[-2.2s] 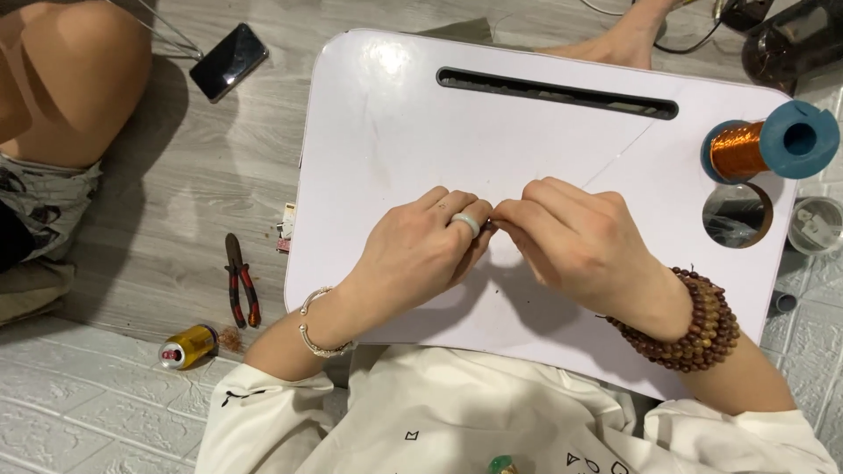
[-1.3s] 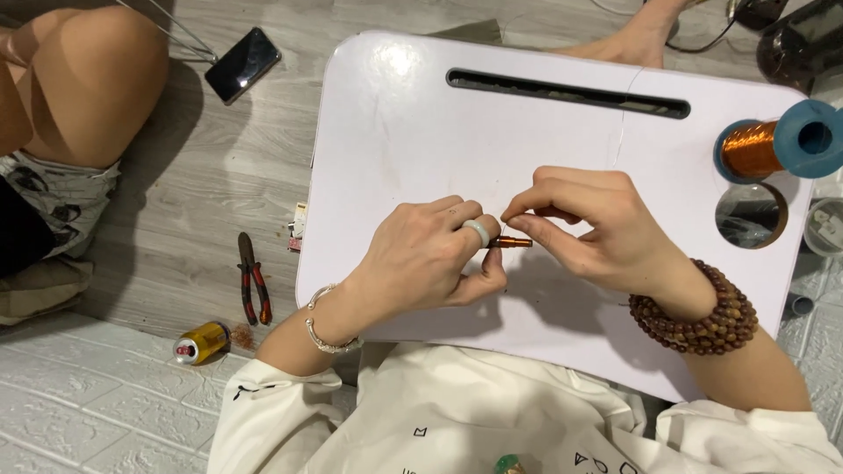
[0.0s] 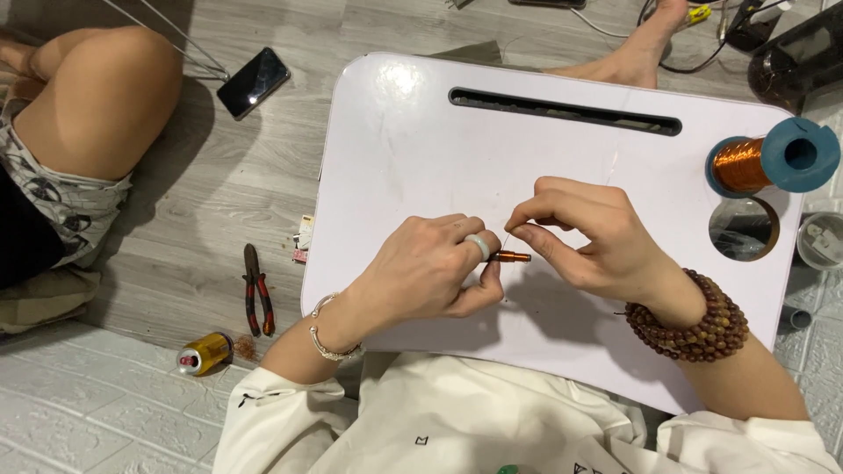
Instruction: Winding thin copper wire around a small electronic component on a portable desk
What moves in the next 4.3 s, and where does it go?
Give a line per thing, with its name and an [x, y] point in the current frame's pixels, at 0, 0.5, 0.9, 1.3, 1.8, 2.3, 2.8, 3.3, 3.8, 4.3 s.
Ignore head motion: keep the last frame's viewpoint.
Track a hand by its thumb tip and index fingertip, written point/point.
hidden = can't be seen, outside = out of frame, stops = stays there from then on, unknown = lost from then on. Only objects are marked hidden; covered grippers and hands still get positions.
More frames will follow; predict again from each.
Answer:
small dark component with copper coil: [501, 257] [500, 253] [499, 260] [494, 248] [483, 219] [468, 211] [469, 202] [479, 204] [474, 211] [471, 212]
thin copper wire strand: [507, 237] [505, 234] [504, 232] [502, 225] [515, 212] [508, 202] [502, 193] [507, 184] [524, 164] [522, 161]
left hand: [492, 261]/[478, 260] [490, 260]/[466, 264] [492, 265]/[473, 263] [484, 252]/[478, 248] [479, 226]/[477, 237] [470, 212]/[479, 219] [473, 209]/[483, 206] [485, 207]/[491, 209] [479, 210]/[490, 212] [475, 209]/[489, 211]
right hand: [519, 226]/[507, 230] [515, 220]/[506, 225] [512, 223]/[504, 224] [511, 223]/[505, 224] [509, 229]/[502, 228] [509, 224]/[492, 214] [496, 211]/[491, 202] [502, 186]/[504, 187] [539, 152]/[535, 161] [549, 150]/[541, 151]

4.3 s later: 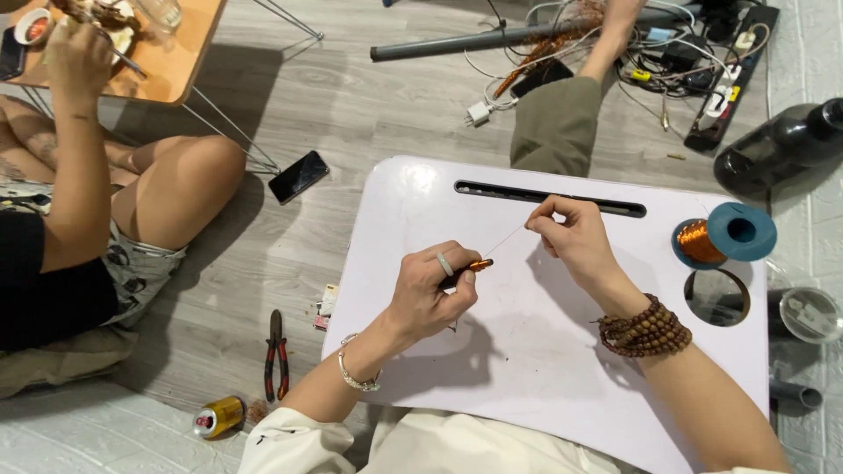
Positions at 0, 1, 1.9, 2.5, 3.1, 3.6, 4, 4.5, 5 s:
small dark component with copper coil: [468, 270] [470, 271] [467, 274] [474, 267] [483, 273] [482, 274] [483, 277] [481, 281] [476, 275]
thin copper wire strand: [512, 234] [509, 267] [485, 273] [519, 252] [552, 279] [591, 253] [592, 258] [593, 256] [515, 259]
left hand: [470, 267]/[482, 269] [471, 274]/[483, 282] [463, 271]/[477, 287] [479, 277]/[486, 261] [486, 283]/[490, 267] [486, 284]/[490, 266] [487, 288]/[495, 275] [485, 292]/[496, 281] [477, 285]/[486, 277]
right hand: [533, 226]/[526, 226] [492, 270]/[485, 264] [491, 272]/[489, 273] [519, 265]/[515, 235] [499, 278]/[500, 256] [502, 278]/[503, 256] [499, 280]/[505, 258] [499, 284]/[501, 261] [504, 279]/[500, 252]

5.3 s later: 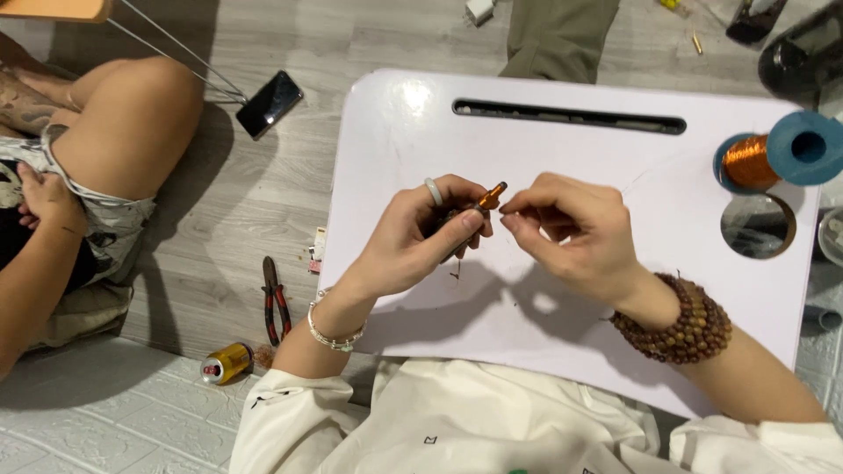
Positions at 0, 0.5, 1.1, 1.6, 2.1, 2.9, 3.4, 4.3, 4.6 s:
small dark component with copper coil: [478, 207] [478, 204] [488, 226] [497, 241] [495, 249] [490, 251] [492, 240] [486, 236] [484, 236]
thin copper wire strand: [501, 213] [501, 212] [510, 198] [509, 206] [503, 215] [508, 216] [511, 205] [540, 168] [540, 174]
left hand: [473, 216]/[492, 206] [475, 213]/[494, 200] [483, 234]/[499, 230] [490, 244]/[504, 250] [497, 255]/[493, 267] [489, 258]/[493, 260] [489, 248]/[507, 227] [489, 248]/[496, 231] [485, 245]/[497, 231]
right hand: [505, 214]/[509, 209] [510, 209]/[506, 208] [522, 185]/[518, 188] [520, 192]/[518, 194] [515, 201]/[511, 202] [517, 204]/[515, 206] [522, 194]/[517, 195] [509, 236]/[509, 223] [509, 238]/[505, 221]

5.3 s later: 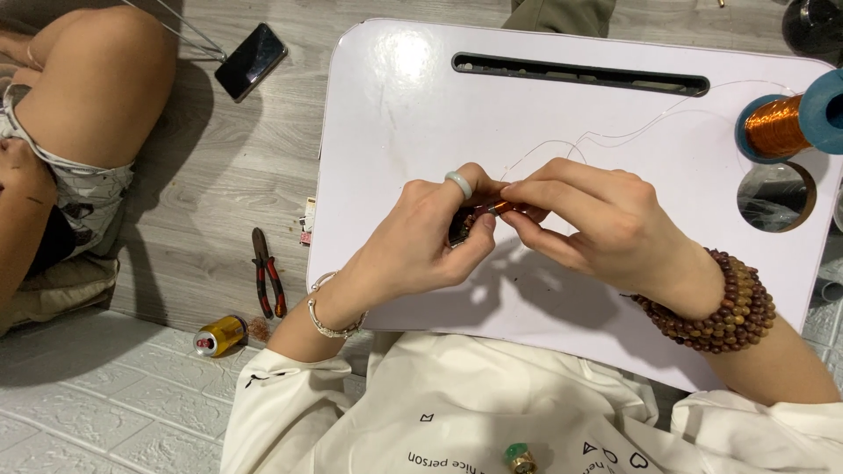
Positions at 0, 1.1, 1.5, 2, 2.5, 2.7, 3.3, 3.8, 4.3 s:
small dark component with copper coil: [487, 211] [483, 219] [481, 223] [493, 216] [496, 198] [482, 181] [476, 179] [492, 191] [492, 201]
thin copper wire strand: [548, 142] [580, 151] [518, 191] [509, 189] [527, 159] [530, 209] [545, 202] [524, 185] [522, 182]
left hand: [488, 224]/[497, 210] [484, 232]/[487, 223] [479, 226]/[490, 226] [490, 223]/[498, 206] [494, 210]/[509, 192] [488, 193]/[495, 169] [481, 195]/[489, 171] [490, 203]/[503, 181] [487, 211]/[508, 186]
right hand: [511, 214]/[503, 189] [508, 227]/[503, 204] [513, 198]/[495, 183] [520, 189]/[512, 191] [539, 149]/[536, 152] [558, 219]/[546, 227] [527, 225]/[514, 139] [518, 186]/[513, 188] [522, 189]/[521, 199]

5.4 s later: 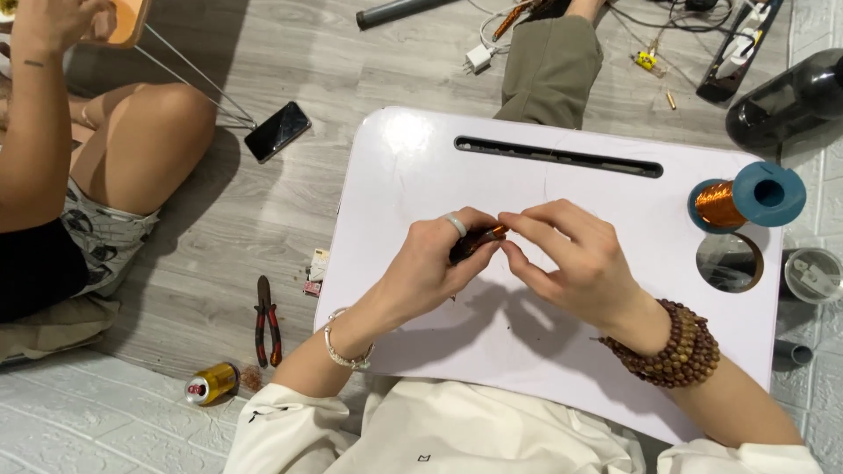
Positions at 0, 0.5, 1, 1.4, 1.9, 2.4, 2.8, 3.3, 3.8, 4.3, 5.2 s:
small dark component with copper coil: [482, 238] [485, 236] [486, 237] [486, 237] [487, 240] [484, 232] [483, 237] [497, 263] [508, 277] [499, 283] [496, 280]
thin copper wire strand: hidden hidden [594, 215] [589, 211] [575, 201] [532, 197] [513, 226] [509, 237] [526, 245] [515, 248] [516, 250]
left hand: [491, 246]/[498, 229] [491, 243]/[495, 226] [491, 246]/[495, 229] [491, 245]/[496, 228] [493, 246]/[495, 225] [492, 244]/[493, 224] [491, 245]/[491, 227] [498, 271]/[502, 255] [511, 293]/[524, 278] [503, 297]/[518, 287] [498, 292]/[498, 273]
right hand: [509, 234]/[501, 217] [504, 232]/[507, 223] [505, 232]/[507, 224] [506, 228]/[508, 224] [506, 229]/[509, 223] [514, 229]/[508, 230] [517, 228]/[515, 226] [516, 226]/[515, 227] [541, 243]/[537, 237] [530, 246]/[524, 237] [527, 238]/[528, 238]

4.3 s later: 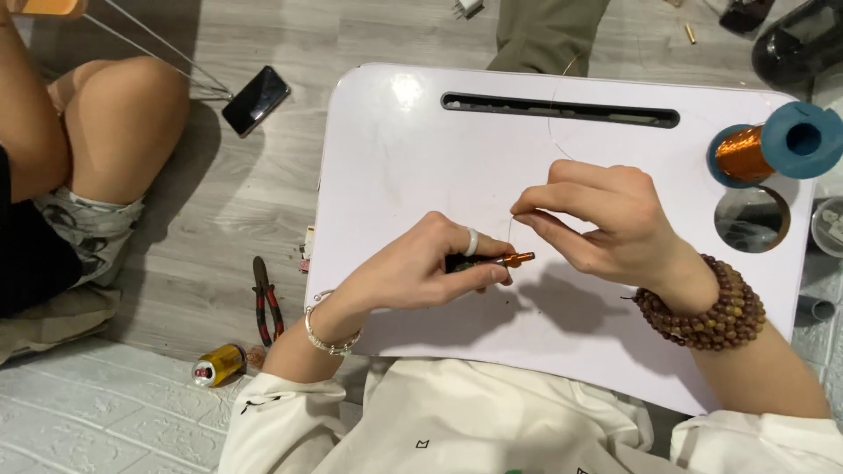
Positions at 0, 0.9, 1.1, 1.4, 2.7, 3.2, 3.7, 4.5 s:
small dark component with copper coil: [495, 263] [490, 262] [488, 252] [490, 244] [487, 234] [480, 223] [475, 212] [495, 239]
thin copper wire strand: [511, 224] [513, 224] [512, 221] [516, 223] [554, 154] [553, 170] [535, 175] [539, 179]
left hand: [500, 279]/[517, 266] [494, 276]/[493, 254] [487, 262]/[492, 239] [486, 251]/[499, 230] [493, 243]/[497, 217] [482, 234]/[484, 209] [481, 219]/[483, 200] [490, 243]/[498, 231]
right hand: [528, 220]/[521, 211] [525, 210]/[526, 210] [525, 211]/[526, 210] [523, 222]/[522, 219] [504, 236]/[503, 215] [508, 219]/[500, 213] [504, 221]/[497, 223] [510, 211]/[505, 218]

